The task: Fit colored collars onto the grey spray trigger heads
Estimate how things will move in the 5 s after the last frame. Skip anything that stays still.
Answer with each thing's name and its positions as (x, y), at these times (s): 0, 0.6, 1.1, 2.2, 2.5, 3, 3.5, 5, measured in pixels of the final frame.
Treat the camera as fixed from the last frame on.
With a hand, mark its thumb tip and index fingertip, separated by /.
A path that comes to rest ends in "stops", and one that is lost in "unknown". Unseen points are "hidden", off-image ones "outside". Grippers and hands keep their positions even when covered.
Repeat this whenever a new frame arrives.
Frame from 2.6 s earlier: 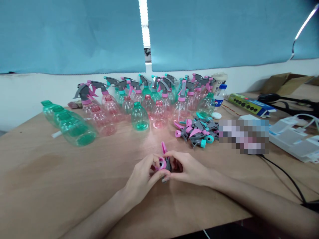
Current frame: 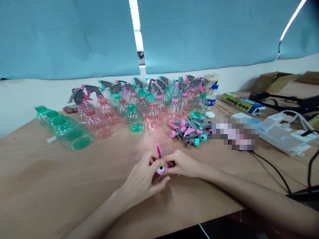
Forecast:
grey spray head with pink collar: (161, 167) (162, 167) (161, 168) (161, 170) (161, 170) (162, 169) (165, 160) (165, 159)
left hand: (165, 178)/(165, 171) (165, 181)/(165, 173) (163, 175)/(164, 174) (158, 174)/(158, 175) (158, 174)/(161, 174) (159, 173)/(158, 175) (152, 167)/(152, 171) (152, 159)/(153, 154)
right hand: (162, 174)/(157, 170) (163, 174)/(159, 171) (165, 174)/(158, 172) (158, 182)/(156, 173) (158, 180)/(155, 172) (160, 180)/(159, 175) (163, 170)/(160, 162) (163, 166)/(162, 157)

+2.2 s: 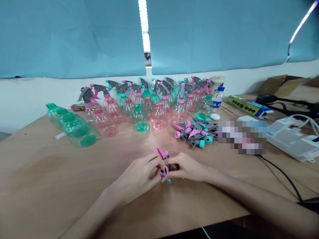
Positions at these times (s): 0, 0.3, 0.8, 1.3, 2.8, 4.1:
grey spray head with pink collar: (166, 169) (166, 169) (167, 169) (170, 160) (170, 158) (167, 164)
left hand: (163, 173)/(164, 175) (164, 173)/(166, 173) (164, 172)/(163, 175) (158, 166)/(158, 170) (157, 158)/(159, 154) (165, 164)/(164, 165)
right hand: (163, 181)/(161, 173) (163, 180)/(159, 171) (165, 179)/(164, 175) (168, 169)/(165, 161) (168, 165)/(167, 157) (167, 170)/(162, 161)

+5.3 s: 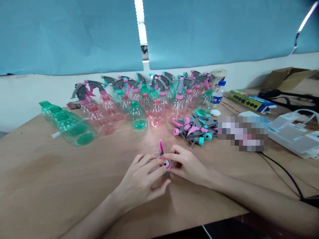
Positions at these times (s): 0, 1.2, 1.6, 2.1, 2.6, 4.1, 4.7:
left hand: (167, 178)/(170, 171) (165, 179)/(169, 172) (163, 174)/(166, 169) (162, 171)/(166, 164) (165, 177)/(168, 170) (154, 159)/(155, 154) (155, 160)/(156, 155)
right hand: (167, 168)/(161, 160) (166, 172)/(158, 162) (165, 174)/(160, 166) (166, 169)/(162, 161) (166, 172)/(161, 162) (204, 124)/(206, 110) (193, 123)/(192, 115)

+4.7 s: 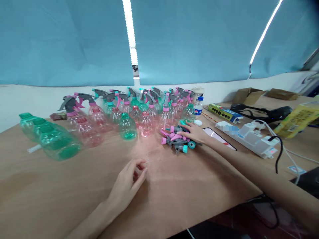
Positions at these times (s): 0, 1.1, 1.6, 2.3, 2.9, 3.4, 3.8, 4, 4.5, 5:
grey spray head with teal collar: (181, 148) (171, 162) (163, 164) (163, 164) (163, 164) (159, 168) (158, 171) (163, 163) (167, 158) (165, 157)
grey spray head with teal collar: (191, 144) (181, 158) (185, 159) (180, 161) (180, 161) (172, 169) (176, 155) (179, 152) (182, 149) (178, 150)
grey spray head with pink collar: hidden hidden (151, 162) (145, 160) (145, 164) (142, 164) (142, 163) (143, 163) (149, 166) (152, 174)
grey spray head with pink collar: (174, 130) (161, 143) (150, 148) (142, 151) (140, 151) (134, 148) (135, 149) (134, 147) (138, 146) (141, 144)
left hand: (144, 170)/(146, 165) (168, 160)/(166, 143) (156, 164)/(154, 145) (146, 157)/(142, 147) (142, 155)/(140, 151) (136, 150)/(138, 150) (134, 152)/(136, 147) (134, 152)/(134, 148) (146, 159)/(145, 153) (148, 165)/(148, 157)
right hand: (179, 133)/(179, 126) (164, 147)/(164, 141) (172, 149)/(172, 141) (174, 144)/(174, 139) (161, 146)/(162, 139) (156, 165)/(154, 151) (156, 185)/(150, 172) (159, 173)/(155, 165) (170, 160)/(161, 159) (157, 161)/(154, 153)

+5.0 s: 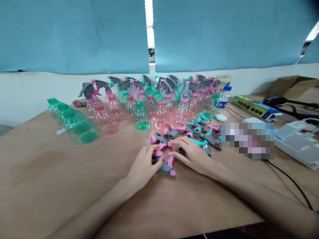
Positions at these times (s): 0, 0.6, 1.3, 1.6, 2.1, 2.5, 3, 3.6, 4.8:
grey spray head with teal collar: (183, 151) (183, 151) (180, 153) (174, 153) (175, 158) (173, 164) (134, 136) (146, 147) (155, 151)
grey spray head with teal collar: (203, 146) (203, 146) (204, 147) (204, 147) (204, 147) (204, 147) (204, 147) (210, 147) (236, 162)
grey spray head with pink collar: (166, 167) (158, 161) (167, 157) (162, 152) (164, 151) (164, 152) (156, 155) (185, 157) (199, 153)
grey spray head with pink collar: (158, 155) (158, 149) (158, 144) (158, 144) (158, 144) (158, 144) (153, 146) (173, 146) (194, 143)
grey spray head with pink collar: (160, 139) (160, 139) (160, 139) (160, 139) (160, 139) (160, 139) (172, 136) (181, 133) (187, 132)
grey spray head with pink collar: (172, 133) (172, 133) (172, 133) (172, 133) (172, 133) (172, 133) (172, 133) (183, 131) hidden
left hand: (163, 157)/(162, 149) (159, 150)/(158, 146) (169, 168)/(170, 166) (158, 154)/(158, 156) (162, 161)/(163, 163) (175, 176)/(175, 156) (138, 134)/(135, 132) (152, 148)/(149, 141) (159, 153)/(157, 144)
right hand: (172, 154)/(169, 145) (174, 151)/(171, 146) (175, 158)/(171, 148) (171, 167)/(168, 144) (174, 163)/(173, 157) (174, 165)/(173, 155) (147, 154)/(148, 137) (179, 161)/(175, 152) (194, 151)/(192, 151)

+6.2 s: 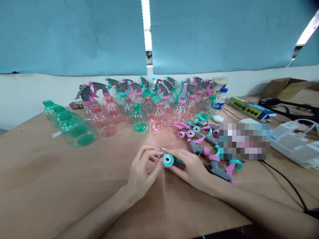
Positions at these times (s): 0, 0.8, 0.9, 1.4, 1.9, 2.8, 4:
grey spray head with teal collar: (168, 159) (171, 157) (171, 157) (163, 161) (154, 157) (167, 163) (167, 159)
left hand: (161, 160)/(164, 158) (161, 159)/(166, 156) (162, 159)/(167, 156) (162, 157)/(161, 154) (157, 149)/(155, 151) (170, 166)/(164, 162) (161, 165)/(170, 161)
right hand: (169, 165)/(162, 151) (168, 163)/(165, 153) (168, 162)/(164, 151) (165, 179)/(160, 151) (178, 160)/(168, 151) (169, 169)/(161, 158) (167, 168)/(166, 160)

